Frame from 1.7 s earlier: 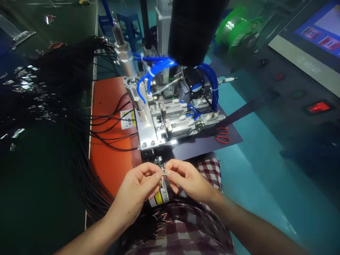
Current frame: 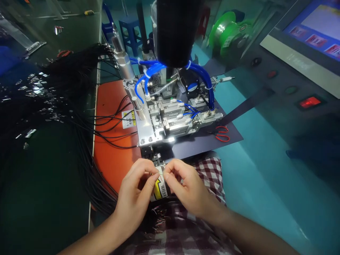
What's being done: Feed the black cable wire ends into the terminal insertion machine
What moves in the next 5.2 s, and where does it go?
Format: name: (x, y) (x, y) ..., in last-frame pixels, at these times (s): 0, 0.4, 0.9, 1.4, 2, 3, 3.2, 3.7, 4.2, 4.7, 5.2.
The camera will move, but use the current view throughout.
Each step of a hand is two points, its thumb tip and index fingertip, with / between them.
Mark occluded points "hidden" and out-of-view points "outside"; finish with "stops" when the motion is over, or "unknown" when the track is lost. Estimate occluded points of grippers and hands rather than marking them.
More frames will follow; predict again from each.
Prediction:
black cable with stripped wire ends: (160, 174) (161, 174) (160, 174) (159, 169) (157, 169) (159, 169) (159, 169) (159, 169) (161, 167) (157, 156) (158, 155)
left hand: (159, 175)/(159, 179) (163, 172)/(160, 173) (162, 173)/(161, 178) (159, 168)/(157, 173) (160, 168)/(157, 174) (160, 168)/(157, 174) (159, 168)/(156, 174) (161, 169)/(158, 175) (160, 167)/(158, 170) (151, 162)/(156, 160) (149, 164)/(158, 156)
right hand: (166, 173)/(168, 180) (165, 171)/(167, 178) (167, 173)/(167, 179) (165, 164)/(166, 168) (159, 169)/(161, 170) (159, 169)/(162, 170) (159, 168)/(162, 170) (163, 168)/(163, 172) (164, 166)/(165, 172) (162, 155)/(164, 159) (161, 153)/(163, 157)

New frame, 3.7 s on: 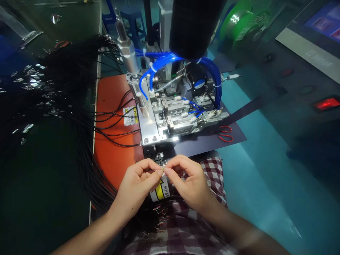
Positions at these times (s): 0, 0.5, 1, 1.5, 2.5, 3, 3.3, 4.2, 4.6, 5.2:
black cable with stripped wire ends: (163, 170) (164, 167) (159, 156) stops
left hand: (165, 170)/(162, 176) (163, 167)/(162, 171) (153, 162)/(159, 159) (151, 164)/(161, 155) (150, 165)/(160, 155) (149, 166)/(159, 155) (148, 168)/(160, 156) stops
right hand: (167, 169)/(166, 173) (167, 167)/(169, 173) (165, 154)/(167, 158) stops

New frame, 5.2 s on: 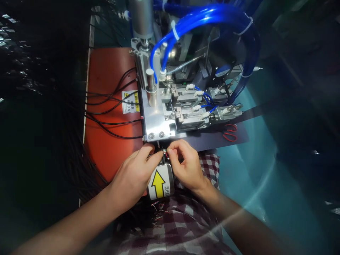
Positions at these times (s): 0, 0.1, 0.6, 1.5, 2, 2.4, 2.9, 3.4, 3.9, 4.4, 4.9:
left hand: (150, 166)/(163, 154) (151, 165)/(163, 154) (152, 163)/(161, 157) (151, 164)/(162, 157) (153, 163)/(162, 154) (153, 161)/(163, 154) (142, 167)/(158, 152) (147, 167)/(158, 152) (149, 166)/(162, 152) (148, 160)/(158, 154) (154, 164)/(162, 153)
right hand: (171, 150)/(169, 154) (171, 149)/(170, 153) (164, 149)/(163, 152) (168, 147)/(168, 151) (169, 155)/(169, 159) (171, 153)/(171, 157) (168, 150)/(170, 154) (168, 149)/(169, 156) (169, 145)/(169, 152) (171, 143)/(168, 152) (168, 145)/(169, 153)

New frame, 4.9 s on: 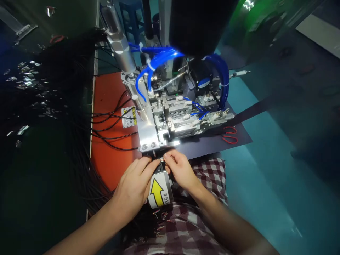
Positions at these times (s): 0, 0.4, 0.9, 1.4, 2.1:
black cable with stripped wire ends: (161, 159) (154, 168) (159, 167) (149, 169) (98, 180)
left hand: (152, 174)/(159, 163) (143, 179)/(153, 166) (147, 176)/(157, 164) (140, 184)/(147, 167) (131, 194)/(130, 171)
right hand: (164, 155)/(166, 162) (164, 153)/(166, 164) (162, 156)/(164, 163) (162, 155)/(164, 163) (175, 153)/(171, 160)

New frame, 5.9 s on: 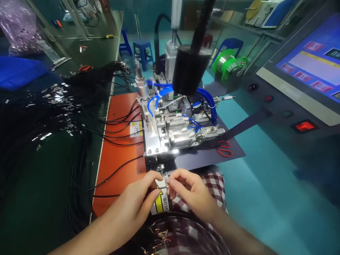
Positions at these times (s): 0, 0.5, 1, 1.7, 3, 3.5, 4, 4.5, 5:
black cable with stripped wire ends: (161, 188) (165, 178) (165, 179) (165, 178) (165, 181) (168, 188) (167, 188) (163, 179) (163, 178)
left hand: (161, 190)/(166, 185) (167, 178)/(167, 182) (167, 179)/(161, 182) (166, 178)/(165, 179) (167, 180)/(165, 178) (170, 191)/(166, 196) (169, 191)/(164, 196) (166, 180)/(159, 184) (164, 174)/(163, 181)
right hand: (172, 177)/(171, 185) (176, 170)/(174, 177) (167, 179)/(169, 181) (167, 181)/(169, 186) (168, 184)/(171, 191) (168, 180)/(170, 184) (167, 179)/(168, 186) (166, 180)/(168, 186) (162, 182)/(165, 186)

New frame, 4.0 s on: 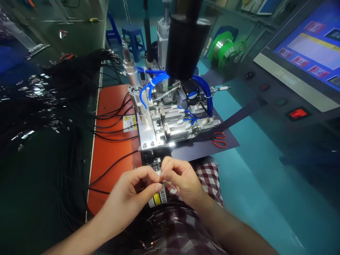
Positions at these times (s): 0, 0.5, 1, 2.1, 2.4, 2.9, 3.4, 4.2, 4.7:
black cable with stripped wire ends: (163, 182) (159, 173) stops
left hand: (165, 185)/(160, 191) (162, 174)/(155, 178) (160, 168)/(159, 176) (161, 172)/(159, 176) (161, 170)/(160, 177) (161, 171)/(159, 178) (161, 171)/(159, 177) stops
right hand: (162, 173)/(164, 180) (162, 175)/(165, 180) (158, 176)/(162, 180) (163, 171)/(165, 175) stops

